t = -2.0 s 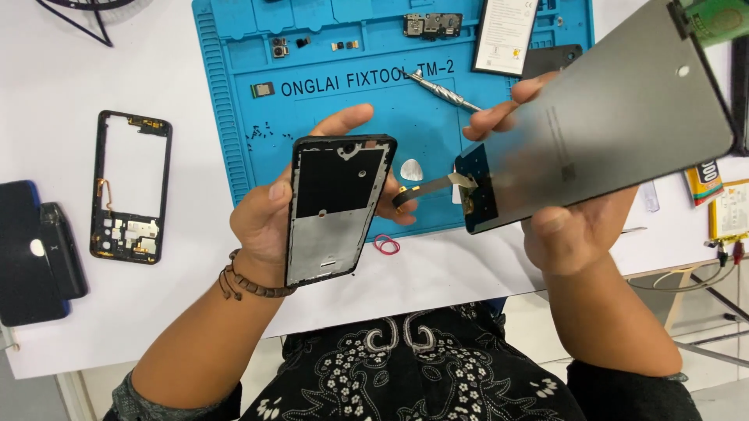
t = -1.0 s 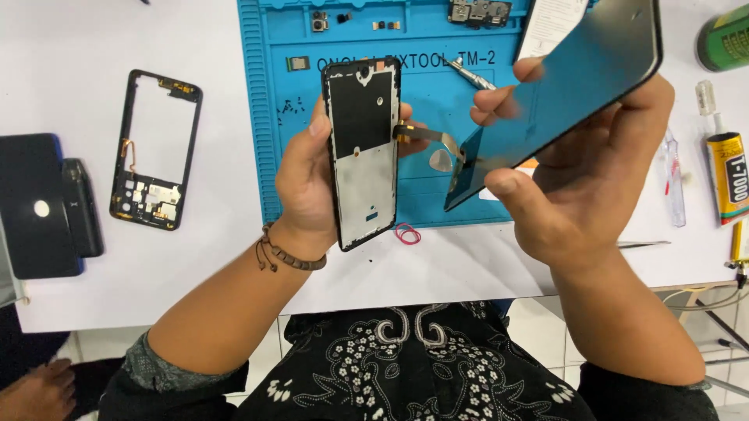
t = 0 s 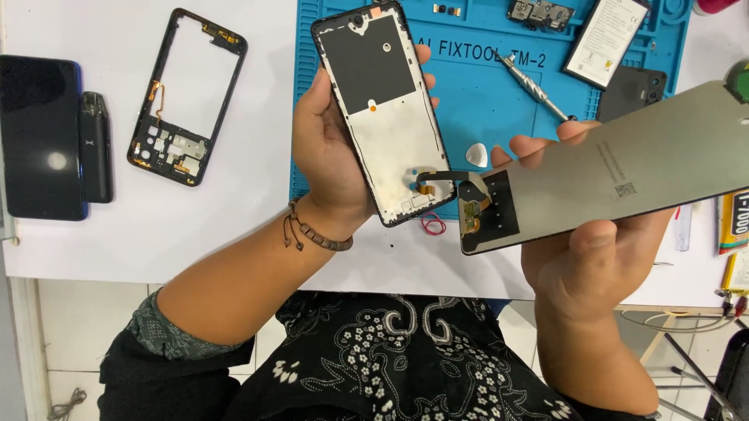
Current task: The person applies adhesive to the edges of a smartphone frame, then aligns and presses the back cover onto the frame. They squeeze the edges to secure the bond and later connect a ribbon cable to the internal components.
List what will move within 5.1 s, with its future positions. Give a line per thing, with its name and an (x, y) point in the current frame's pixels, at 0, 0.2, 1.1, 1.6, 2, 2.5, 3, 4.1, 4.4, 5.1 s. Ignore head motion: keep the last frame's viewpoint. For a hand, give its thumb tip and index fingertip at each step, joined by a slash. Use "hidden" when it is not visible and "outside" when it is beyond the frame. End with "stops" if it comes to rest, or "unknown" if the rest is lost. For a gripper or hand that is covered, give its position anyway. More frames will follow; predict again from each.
black phone chassis with metal plate and circuit board: (384, 115) (379, 113) (391, 120) (379, 115) (370, 113) (363, 106) (337, 104) (392, 110) (412, 110) (440, 154)
phone display panel with ribbon cable: (603, 173) (604, 190) (577, 183) (569, 219) (551, 253) (522, 270) (506, 267) (520, 205) (522, 191) (499, 147)
left hand: (324, 70)/(390, 30) (317, 71)/(388, 34) (333, 67)/(416, 43) (314, 67)/(393, 34) (302, 69)/(377, 31) (289, 71)/(362, 29) (263, 83)/(313, 26) (363, 155)/(349, 30) (381, 163)/(365, 32) (431, 177)/(403, 56)
right hand: (599, 224)/(607, 145) (611, 245)/(614, 151) (585, 226)/(551, 147) (543, 263)/(564, 174) (494, 280)/(561, 201) (455, 284)/(527, 211) (450, 282)/(519, 210) (468, 262)/(553, 184) (471, 252)/(557, 166) (463, 214)/(529, 109)

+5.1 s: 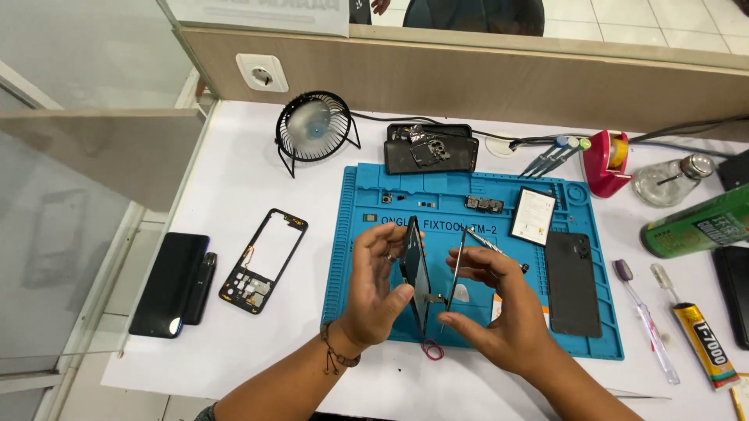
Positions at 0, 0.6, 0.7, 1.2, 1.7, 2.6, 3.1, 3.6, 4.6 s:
black phone chassis with metal plate and circuit board: (415, 276) (427, 271) (426, 270) (427, 261) (417, 251) (431, 265) (454, 322) (461, 330) (459, 317)
phone display panel with ribbon cable: (455, 275) (452, 274) (452, 272) (457, 261) (456, 264) (443, 274) (473, 319) (477, 330) (472, 322)
left hand: (409, 287)/(394, 229) (419, 282)/(403, 230) (419, 280)/(404, 230) (422, 275)/(407, 226) (409, 267)/(390, 219) (424, 292)/(406, 236) (447, 359)/(428, 283) (455, 373)/(434, 290) (453, 364)/(433, 284)
right hand: (440, 320)/(467, 253) (443, 315)/(468, 249) (443, 314)/(467, 248) (447, 304)/(472, 243) (448, 306)/(469, 244) (443, 327)/(465, 255) (463, 383)/(496, 300) (467, 397)/(502, 311) (466, 385)/(501, 304)

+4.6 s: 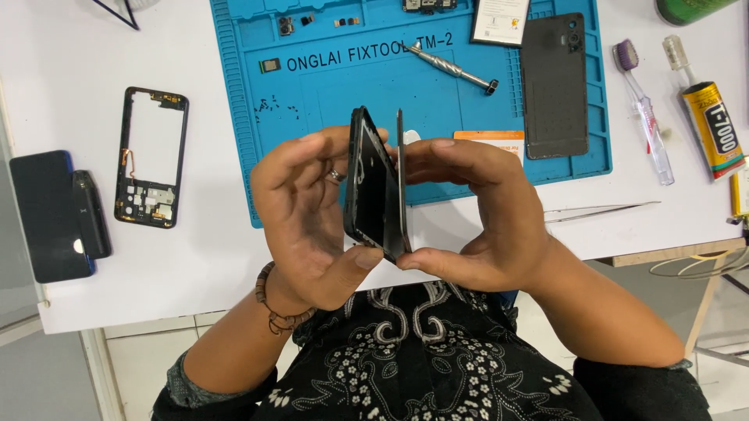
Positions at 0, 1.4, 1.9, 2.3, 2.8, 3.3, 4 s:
black phone chassis with metal plate and circuit board: (371, 187) (404, 327) (411, 362) (415, 361) (422, 330) (475, 291) (482, 301)
phone display panel with ribbon cable: (401, 185) (444, 292) (447, 333) (443, 331) (447, 318) (518, 302) (530, 325)
left hand: (372, 254)/(319, 144) (421, 390)/(348, 307) outside/(355, 341) outside/(357, 333) (430, 401)/(362, 314) (418, 347)/(421, 326) (425, 364)/(425, 334)
right hand: (407, 265)/(438, 148) (441, 371)/(479, 274) (445, 409)/(488, 327) (438, 408)/(488, 326) (443, 391)/(486, 303) (476, 373)/(517, 246) (481, 377)/(520, 262)

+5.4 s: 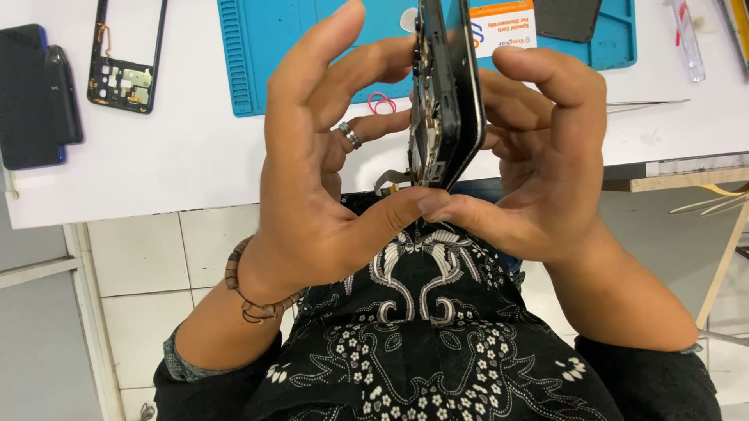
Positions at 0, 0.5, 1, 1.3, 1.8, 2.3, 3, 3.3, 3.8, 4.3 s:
black phone chassis with metal plate and circuit board: (431, 99) (431, 99) (431, 105) (431, 112) (428, 114) (402, 1) outside outside outside outside
phone display panel with ribbon cable: (468, 99) (461, 100) (454, 105) (454, 110) (444, 114) (407, 1) outside outside outside outside
left hand: (440, 196)/(348, 22) (432, 209)/(342, 32) (431, 211)/(344, 41) (430, 215)/(361, 56) (434, 208)/(408, 92) (386, 67)/outside outside outside outside outside
right hand: (431, 207)/(506, 66) (427, 220)/(504, 79) (428, 224)/(493, 99) (428, 225)/(475, 105) (423, 216)/(441, 114) (391, 92)/outside outside outside outside outside

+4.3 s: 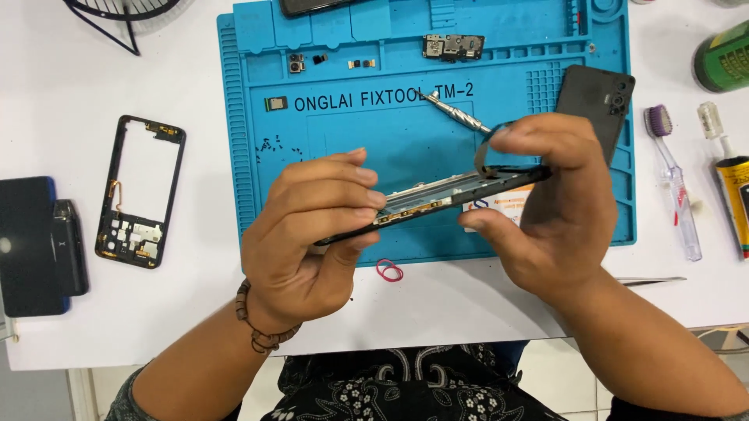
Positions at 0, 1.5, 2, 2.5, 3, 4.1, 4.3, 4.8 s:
black phone chassis with metal plate and circuit board: (431, 201) (415, 164) (426, 171) (423, 169) (419, 171) (435, 206) (434, 205) (443, 166)
phone display panel with ribbon cable: (433, 212) (419, 181) (429, 188) (424, 184) (423, 187) (436, 211) (434, 210) (445, 181)
left hand: (369, 236)/(370, 221) (317, 178)/(343, 164) (334, 188)/(361, 174) (334, 188)/(358, 174) (317, 194)/(348, 177) (369, 228)/(381, 212) (368, 225)/(381, 209) (368, 205)/(361, 192)
right hand: (465, 216)/(501, 152) (500, 180)/(549, 103) (581, 155)/(557, 122) (507, 163)/(509, 129) (598, 139)/(556, 142) (491, 195)/(506, 183) (488, 197)/(502, 184) (539, 161)/(532, 153)

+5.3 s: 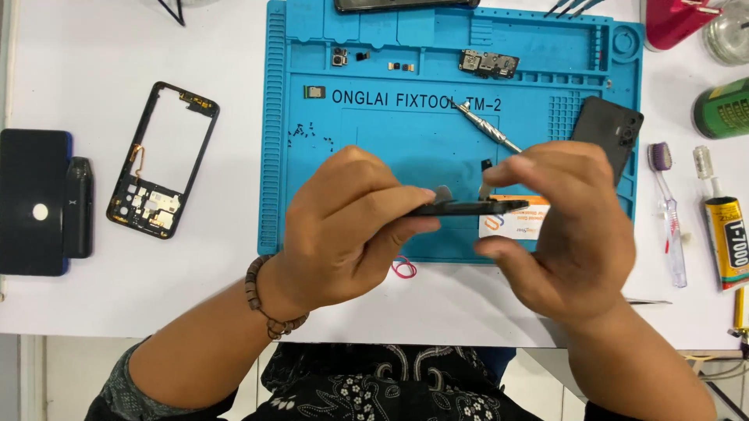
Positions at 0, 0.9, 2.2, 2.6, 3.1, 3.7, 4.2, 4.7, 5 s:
black phone chassis with metal plate and circuit board: (459, 207) (463, 227) (484, 209) (483, 202) (490, 195) (480, 211) (471, 202) (459, 198) (454, 192)
phone display panel with ribbon cable: (459, 213) (455, 248) (484, 215) (483, 208) (490, 201) (479, 216) (469, 216) (459, 214) (454, 210)
left hand: (429, 223)/(427, 202) (428, 238)/(429, 220) (428, 221)/(429, 214) (423, 217)/(419, 203) (408, 209)/(419, 195) (436, 227)/(434, 211) (430, 217)/(425, 204) (418, 207)/(418, 196) (411, 199)/(411, 191)
right hand: (484, 245)/(518, 170) (473, 238)/(475, 218) (515, 217)/(537, 196) (537, 205)/(554, 188) (562, 198)/(562, 181) (489, 219)/(534, 196) (512, 203)/(523, 193) (556, 194)/(515, 184) (563, 186)/(507, 171)

